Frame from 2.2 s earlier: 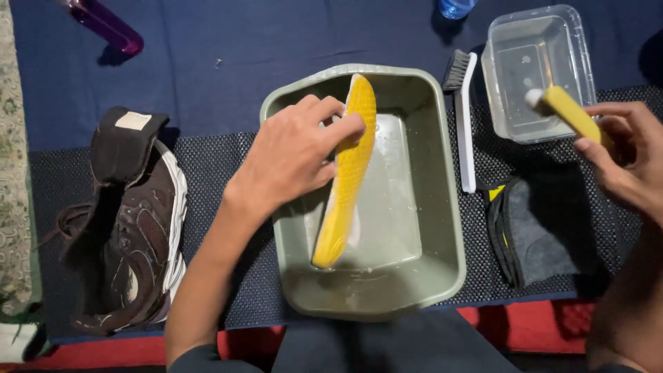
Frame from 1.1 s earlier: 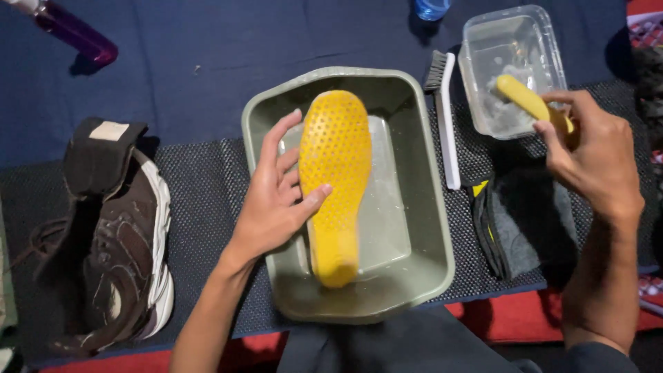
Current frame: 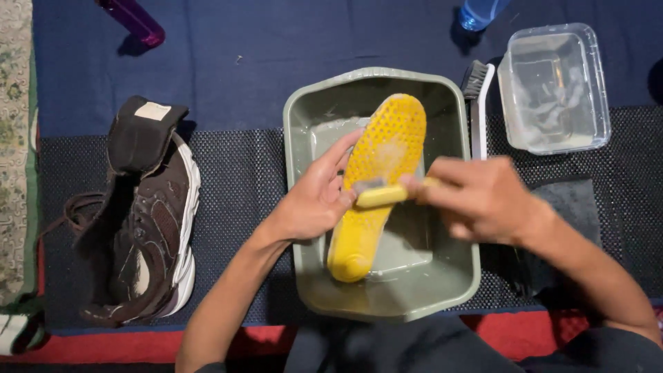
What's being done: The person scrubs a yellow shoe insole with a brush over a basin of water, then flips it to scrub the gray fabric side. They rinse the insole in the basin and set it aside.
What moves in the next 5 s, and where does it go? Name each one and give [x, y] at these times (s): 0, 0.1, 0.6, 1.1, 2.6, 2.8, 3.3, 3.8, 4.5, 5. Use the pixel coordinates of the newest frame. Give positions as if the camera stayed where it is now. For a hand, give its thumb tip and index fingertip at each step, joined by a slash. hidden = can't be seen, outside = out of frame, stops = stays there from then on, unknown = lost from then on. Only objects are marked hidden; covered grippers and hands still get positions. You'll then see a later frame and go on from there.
yellow-handled scrub brush: [404, 192] [427, 150] [424, 142] [430, 149] [425, 134] [404, 162] [419, 164] [426, 164] [426, 157] [429, 130]
left hand: [362, 188]/[364, 133] [363, 192]/[369, 135] [354, 195]/[375, 132] [378, 191]/[375, 131] [367, 188]/[386, 105] [367, 186]/[389, 103] [393, 183]/[389, 105] [382, 176]/[381, 103] [382, 180]/[382, 100] [393, 171]/[392, 98]
right hand: [445, 206]/[405, 184] [476, 154]/[433, 134] [469, 147]/[428, 131] [473, 159]/[441, 139] [450, 171]/[434, 129] [439, 173]/[406, 154] [454, 207]/[420, 155] [473, 212]/[429, 158] [464, 165]/[430, 148] [472, 148]/[436, 116]

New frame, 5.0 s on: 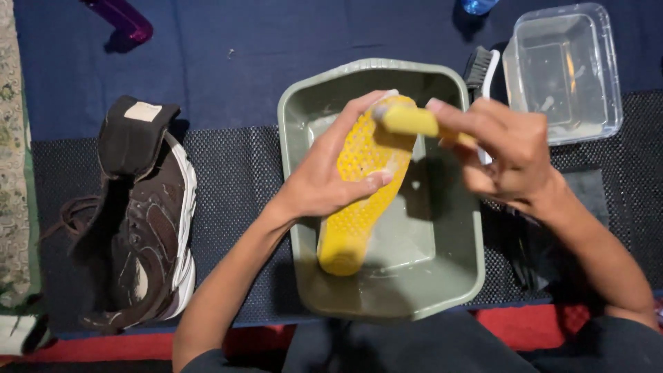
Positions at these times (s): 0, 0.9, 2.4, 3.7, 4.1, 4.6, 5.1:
yellow-handled scrub brush: [430, 125] [429, 179] [409, 201] [412, 180] [435, 121] [425, 95] [429, 91]
left hand: [391, 172]/[389, 94] [377, 164]/[377, 103] [375, 156]/[377, 104] [361, 123]/[389, 116] [361, 180]/[381, 111] [355, 178]/[379, 101] [355, 176]/[378, 98]
right hand: [475, 143]/[437, 111] [470, 199]/[426, 172] [408, 213]/[376, 205] [427, 215]/[382, 183] [459, 109]/[426, 107] [464, 89]/[415, 76] [474, 105]/[424, 74]

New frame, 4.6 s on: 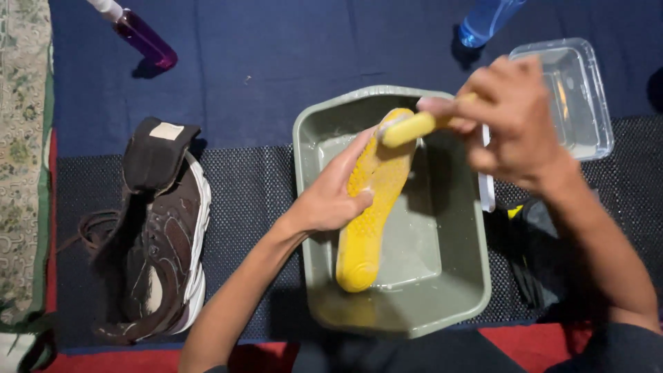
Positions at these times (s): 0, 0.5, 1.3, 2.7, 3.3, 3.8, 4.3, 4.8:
yellow insole with gray fabric side: [376, 198] [373, 201] [369, 173] [372, 166] [378, 156] [383, 153] stops
yellow-handled scrub brush: [430, 120] [434, 117] [496, 100] [421, 127] [413, 138] [416, 120] [414, 116] [406, 132]
left hand: [366, 195]/[389, 125] [366, 193]/[388, 122] [373, 152]/[362, 113] [368, 177]/[371, 119] [375, 173]/[364, 89] [373, 176]/[369, 112] [369, 175]/[367, 146] [375, 180]/[366, 147]
right hand: [465, 115]/[421, 103] [475, 129]/[429, 101] [500, 115]/[484, 80] [443, 123]/[417, 115] [434, 146]/[421, 139] [445, 128]/[415, 111] [441, 123]/[415, 111] [431, 148]/[407, 133]

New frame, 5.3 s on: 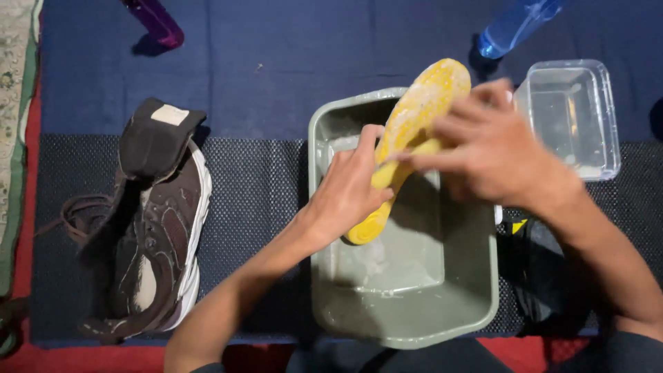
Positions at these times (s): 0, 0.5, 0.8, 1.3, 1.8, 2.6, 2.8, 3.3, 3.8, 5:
yellow insole with gray fabric side: [401, 145] [403, 143] [409, 135] [410, 135] [406, 129] [402, 134] [403, 135] [404, 136] [407, 136] [410, 157]
yellow-handled scrub brush: [416, 155] [419, 146] [426, 154] [430, 154] [451, 139] [482, 117] [471, 128] [455, 131] [430, 150] [464, 95]
left hand: [384, 192]/[384, 140] [383, 187]/[385, 130] [364, 178]/[388, 110] [371, 180]/[387, 112] [374, 171]/[380, 100] [370, 173]/[383, 109] [371, 170]/[383, 105] [375, 175]/[380, 108] [370, 178]/[385, 126] [391, 187]/[383, 146]
right hand: [440, 152]/[397, 157] [439, 140]/[398, 147] [448, 145]/[406, 149] [453, 162]/[432, 152] [459, 133]/[442, 136] [480, 106]/[471, 114] [488, 107]/[462, 129] [478, 126]/[459, 138] [455, 156]/[425, 145] [473, 116]/[465, 87]

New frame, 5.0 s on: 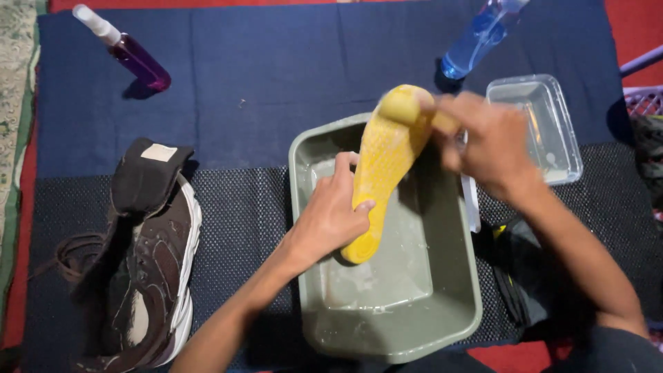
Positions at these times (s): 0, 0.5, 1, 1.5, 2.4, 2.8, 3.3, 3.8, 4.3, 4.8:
yellow insole with gray fabric side: [383, 173] [382, 171] [380, 176] [389, 160] [380, 149] [378, 155] [384, 153] [385, 149] [386, 156] [386, 161]
yellow-handled scrub brush: [427, 113] [446, 110] [426, 105] [480, 107] [397, 195] [389, 234] [404, 198] [401, 180] [408, 159] [428, 146]
left hand: [368, 202]/[358, 165] [368, 202]/[359, 165] [369, 209]/[354, 179] [372, 183]/[370, 159] [360, 172]/[354, 161] [360, 169]/[355, 161] [356, 170]/[360, 150] [352, 186]/[365, 135] [357, 190]/[359, 148] [357, 190]/[366, 150]
right hand: [438, 131]/[427, 106] [462, 121]/[456, 108] [438, 119]/[426, 98] [476, 118]/[473, 92] [412, 187]/[386, 188] [399, 239]/[366, 237] [419, 227]/[389, 192] [432, 178]/[385, 173] [423, 182]/[406, 156] [454, 156]/[425, 145]

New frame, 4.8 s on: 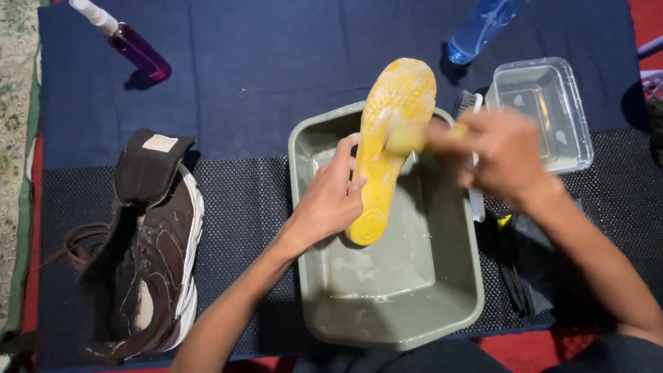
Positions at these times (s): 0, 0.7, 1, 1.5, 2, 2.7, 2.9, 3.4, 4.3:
yellow insole with gray fabric side: [385, 151] [387, 148] [403, 131] [412, 138] [403, 166] [390, 167] [387, 168] [384, 184] [389, 173]
yellow-handled scrub brush: [430, 136] [490, 103] [578, 132] [576, 140] [585, 144] [573, 138] [578, 138] [574, 142] [457, 136]
left hand: [356, 181]/[366, 140] [365, 174]/[369, 137] [390, 191]/[388, 176] [415, 204]/[409, 191] [383, 164]/[361, 152] [373, 158]/[368, 145] [373, 159]/[368, 145] [374, 153]/[374, 151] [380, 104]/[353, 99]
right hand: [457, 146]/[426, 135] [506, 99]/[485, 89] [587, 146]/[590, 130] [584, 150]/[584, 137] [589, 157]/[591, 139] [576, 153]/[580, 133] [581, 152]/[581, 130] [577, 159]/[579, 135] [486, 133]/[463, 126]

